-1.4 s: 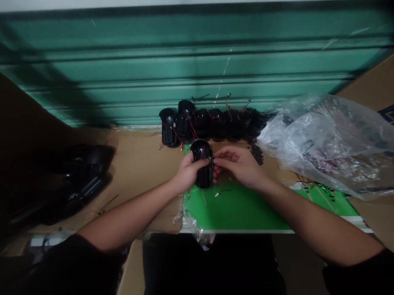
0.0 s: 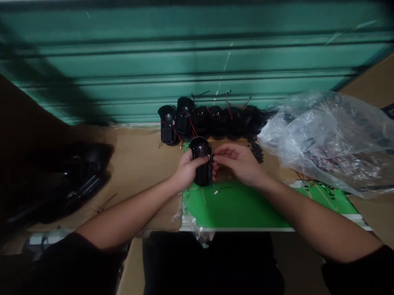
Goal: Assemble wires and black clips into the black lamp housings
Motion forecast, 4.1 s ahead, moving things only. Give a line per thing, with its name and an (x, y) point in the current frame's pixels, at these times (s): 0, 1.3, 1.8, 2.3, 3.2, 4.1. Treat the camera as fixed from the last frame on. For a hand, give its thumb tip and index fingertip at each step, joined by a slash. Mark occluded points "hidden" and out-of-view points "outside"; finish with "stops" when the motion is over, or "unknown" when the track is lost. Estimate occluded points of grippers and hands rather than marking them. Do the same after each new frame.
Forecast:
left hand: (212, 158)/(206, 154) (211, 159)/(208, 156) (211, 160)/(211, 159) (211, 160)/(212, 160) (213, 159)/(208, 154) (214, 159)/(208, 154)

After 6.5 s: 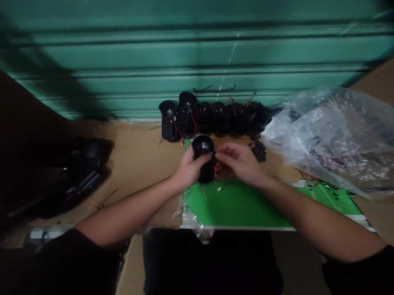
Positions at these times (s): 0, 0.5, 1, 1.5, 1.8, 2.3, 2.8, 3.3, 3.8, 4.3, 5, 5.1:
small black clip: (215, 155) (214, 157) (213, 157) (214, 158) (215, 158) (217, 161) (217, 163) (216, 162) (217, 162) (215, 157) stops
left hand: (215, 155)/(207, 148) (217, 155)/(207, 145) (213, 156)/(212, 157) (210, 157)/(214, 163) (210, 158)/(213, 163) (210, 159)/(212, 166) (210, 160)/(211, 166) (213, 162)/(211, 164) (216, 161)/(212, 160) (219, 157)/(210, 151) stops
right hand: (214, 156)/(215, 153) (213, 157)/(214, 155) (214, 159)/(214, 154) (215, 162)/(215, 156) (215, 162)/(215, 158) (218, 164)/(217, 163) (218, 165)/(218, 164) (216, 167)/(218, 164) (214, 168)/(219, 166) (214, 159)/(215, 162) stops

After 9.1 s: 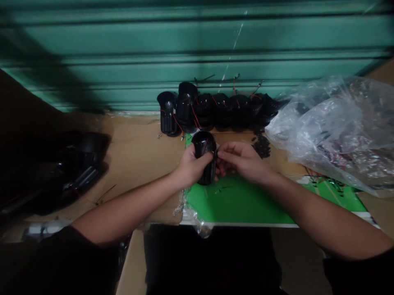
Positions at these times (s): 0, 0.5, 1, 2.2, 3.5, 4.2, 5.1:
black lamp housing with wires: (205, 157) (205, 157) (205, 158) (203, 158) (205, 166) (208, 169) (208, 160)
small black clip: (217, 153) (216, 153) (217, 152) (213, 152) (220, 162) (223, 165) (221, 156)
left hand: (221, 153)/(212, 150) (220, 153)/(212, 152) (218, 153)/(214, 154) (211, 152)/(214, 160) (212, 160)/(215, 173) (219, 166)/(218, 168) (221, 156)/(211, 149)
right hand: (216, 154)/(219, 158) (216, 155)/(220, 159) (217, 154)/(219, 158) (216, 155)/(212, 153) (226, 164)/(221, 164) (228, 164)/(225, 165) (223, 159)/(222, 161)

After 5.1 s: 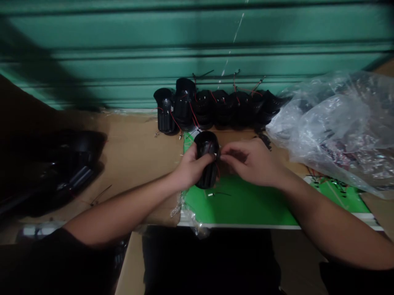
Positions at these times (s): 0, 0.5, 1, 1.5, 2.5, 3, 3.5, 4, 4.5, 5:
left hand: (219, 156)/(210, 148) (218, 154)/(207, 142) (219, 155)/(207, 141) (216, 152)/(207, 144) (218, 154)/(207, 148) (220, 155)/(208, 149) (218, 152)/(205, 147) (218, 149)/(204, 143) stops
right hand: (222, 159)/(221, 161) (217, 160)/(219, 160) (218, 158)/(217, 160) (214, 157)/(217, 158) (217, 160)/(220, 156) (217, 160)/(220, 157) (216, 157)/(219, 153) (215, 154)/(218, 152) (214, 156)/(216, 151) (214, 156)/(215, 149)

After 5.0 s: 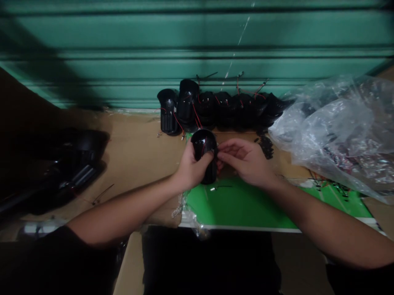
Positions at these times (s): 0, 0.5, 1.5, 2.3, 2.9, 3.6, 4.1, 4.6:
black lamp housing with wires: (205, 157) (206, 158) (210, 164) (205, 157) (203, 158) (203, 158) (203, 157) (152, 107)
small black clip: (217, 153) (218, 154) (222, 161) (219, 153) (215, 155) (215, 154) hidden hidden
left hand: (220, 150)/(207, 141) (222, 152)/(209, 144) (227, 161)/(215, 158) (218, 153)/(212, 148) (211, 153)/(205, 147) (212, 152)/(205, 147) (211, 152)/(205, 145) (159, 111)/(146, 97)
right hand: (217, 157)/(218, 150) (218, 156)/(220, 153) (221, 170)/(227, 162) (218, 157)/(222, 154) (218, 156)/(217, 157) (220, 155)/(218, 155) (218, 155)/(217, 155) (214, 159)/(212, 154)

